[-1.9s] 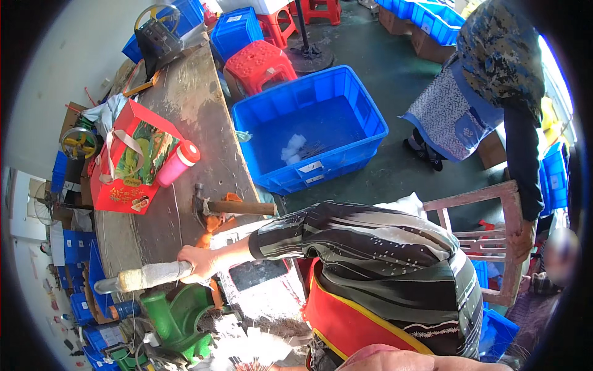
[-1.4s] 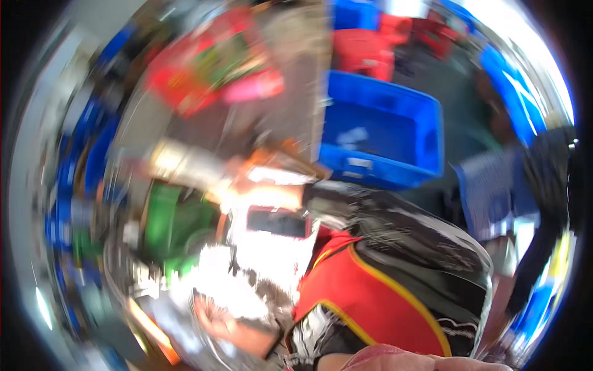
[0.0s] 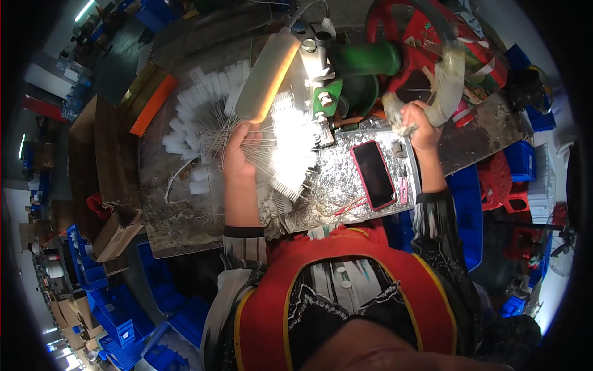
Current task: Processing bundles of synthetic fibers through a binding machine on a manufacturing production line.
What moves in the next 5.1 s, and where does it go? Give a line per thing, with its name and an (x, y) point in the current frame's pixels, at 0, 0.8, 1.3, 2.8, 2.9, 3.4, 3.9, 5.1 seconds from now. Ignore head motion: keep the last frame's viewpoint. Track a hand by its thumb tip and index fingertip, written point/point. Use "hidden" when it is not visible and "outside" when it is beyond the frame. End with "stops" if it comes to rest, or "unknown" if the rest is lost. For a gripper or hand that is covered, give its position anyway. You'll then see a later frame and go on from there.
cloth-wrapped press lever: (448, 93) (447, 93) (447, 92) (451, 77) (451, 77) (451, 75) (449, 92) (452, 71)
left hand: (243, 126)/(247, 121) (247, 125)/(248, 122) (245, 133)/(248, 123) (241, 142)/(247, 132) (242, 141)/(247, 130) (255, 137)/(254, 121) (250, 136)/(248, 120) (245, 128)/(242, 123)
right hand: (413, 106)/(413, 111) (409, 105)/(408, 114) (412, 106)/(410, 114) (423, 98)/(425, 111) (423, 98)/(425, 111) (425, 97)/(426, 108) (413, 106)/(413, 118) (425, 95)/(425, 105)

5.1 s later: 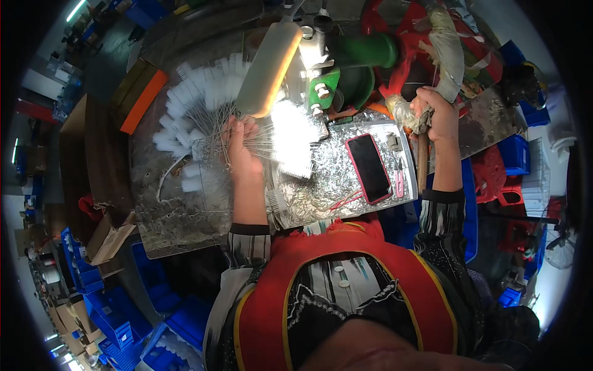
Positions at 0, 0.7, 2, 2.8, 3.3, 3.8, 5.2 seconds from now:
cloth-wrapped press lever: (449, 65) (448, 78) (446, 85) (447, 64) (447, 56) (450, 55) (450, 61)
left hand: (238, 123)/(234, 118) (243, 126)/(246, 120) (245, 120)/(243, 112) (245, 126)/(244, 119) stops
right hand: (422, 89)/(422, 98) (412, 99)/(410, 110) (407, 100)/(405, 103) (420, 90)/(420, 100) (423, 86)/(425, 100) (427, 80)/(431, 99) (424, 85)/(428, 101)

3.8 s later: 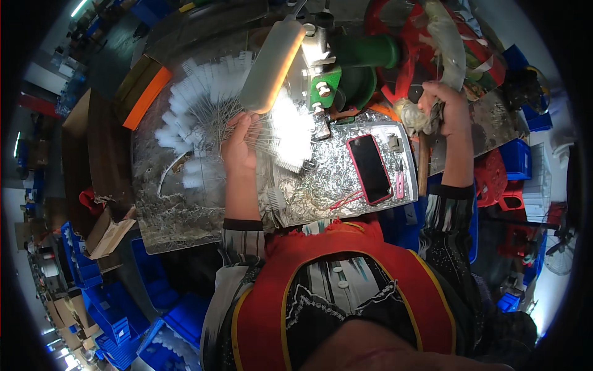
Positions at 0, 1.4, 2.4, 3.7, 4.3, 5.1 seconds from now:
cloth-wrapped press lever: (452, 56) (452, 62) (449, 83) (449, 66) (452, 63) (450, 67)
left hand: (246, 119)/(243, 115) (240, 123)/(244, 117) (255, 123)/(255, 114) (237, 123)/(232, 113) (235, 120)/(229, 110) (247, 126)/(239, 107)
right hand: (429, 81)/(433, 99) (426, 85)/(430, 102) (411, 100)/(410, 108) (422, 91)/(422, 101) (425, 88)/(428, 103) (422, 91)/(425, 107)

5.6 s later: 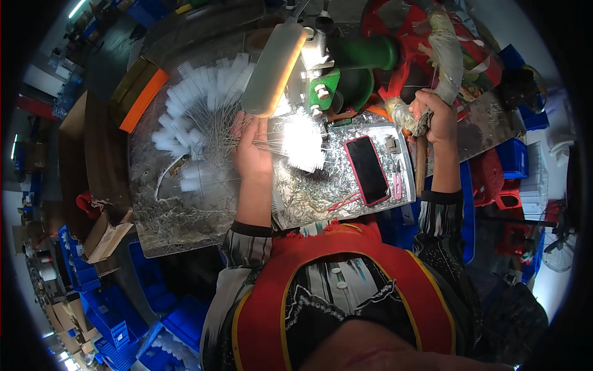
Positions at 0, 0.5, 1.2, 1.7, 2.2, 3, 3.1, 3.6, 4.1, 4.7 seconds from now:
cloth-wrapped press lever: (448, 67) (447, 65) (449, 69) (449, 70) (450, 66) (450, 61) (448, 53) (450, 76) (448, 71) (446, 87)
bundle of white wire-stem brushes: (282, 139) (282, 139) (283, 133) (271, 129) (271, 127) (265, 126) stops
left hand: (254, 121)/(244, 113) (257, 121)/(246, 112) (264, 126)/(265, 119) (248, 121)/(248, 115) (250, 117)/(248, 113) (240, 118)/(240, 116) (240, 116)/(241, 115) (254, 118)/(251, 113) (244, 121)/(241, 114) (242, 118)/(240, 113)
right hand: (421, 91)/(422, 102) (420, 93)/(419, 100) (421, 93)/(422, 107) (420, 95)/(421, 107) (423, 91)/(426, 105) (425, 87)/(429, 105) (428, 80)/(434, 99) (416, 98)/(416, 111) (420, 93)/(423, 109) (409, 100)/(407, 108)

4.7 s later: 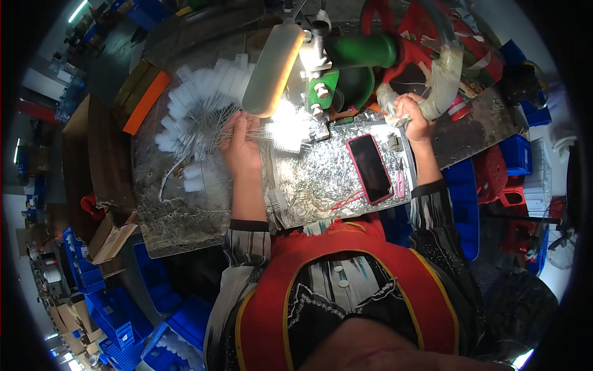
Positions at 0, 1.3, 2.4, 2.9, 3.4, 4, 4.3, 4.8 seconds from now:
cloth-wrapped press lever: (446, 83) (446, 66) (446, 82) (448, 62) (448, 53) (445, 80) (447, 58) (449, 54)
bundle of white wire-stem brushes: (265, 126) (265, 127) (257, 124) (256, 120) (249, 123) (240, 119) stops
left hand: (243, 119)/(241, 114) (245, 129)/(246, 113) (238, 126)/(237, 116) (240, 123)/(239, 114) (246, 130)/(242, 119) (246, 130)/(240, 120) (247, 127)/(238, 118) (255, 125)/(244, 116)
right hand: (409, 98)/(407, 106) (419, 90)/(420, 99) (407, 98)/(406, 106) (423, 85)/(425, 100) (427, 80)/(430, 96) (409, 98)/(408, 101) (423, 85)/(426, 100) (426, 81)/(430, 97)

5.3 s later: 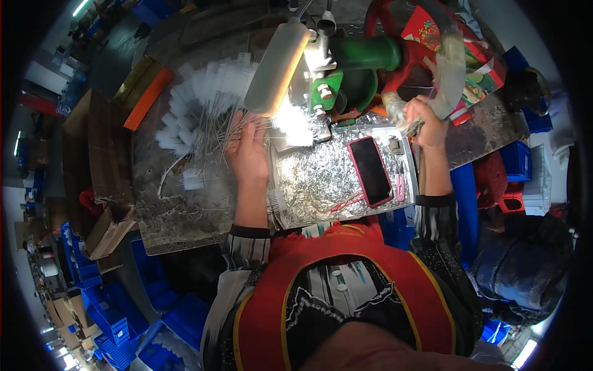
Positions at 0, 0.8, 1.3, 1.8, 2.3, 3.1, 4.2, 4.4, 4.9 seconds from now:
cloth-wrapped press lever: (451, 78) (449, 62) (449, 65) (448, 55) (447, 65) (448, 82) (446, 94) stops
bundle of white wire-stem brushes: (235, 115) (231, 115) (230, 112) (228, 113) (224, 111) (224, 107) (205, 140) (194, 175) (276, 213)
left hand: (251, 123)/(243, 111) (243, 121)/(236, 112) (242, 119)/(243, 114) (240, 117)/(241, 112) (233, 115)/(235, 112) (239, 115)/(242, 120) (220, 197)/(206, 185) (196, 208)/(200, 193) (191, 202)/(188, 187)
right hand: (415, 100)/(412, 100) (423, 90)/(425, 100) (422, 90)/(422, 102) (426, 83)/(431, 100) (421, 92)/(420, 97) (410, 101)/(407, 103) (192, 175)/(186, 169) (217, 220)/(211, 212) (337, 211)/(331, 198)

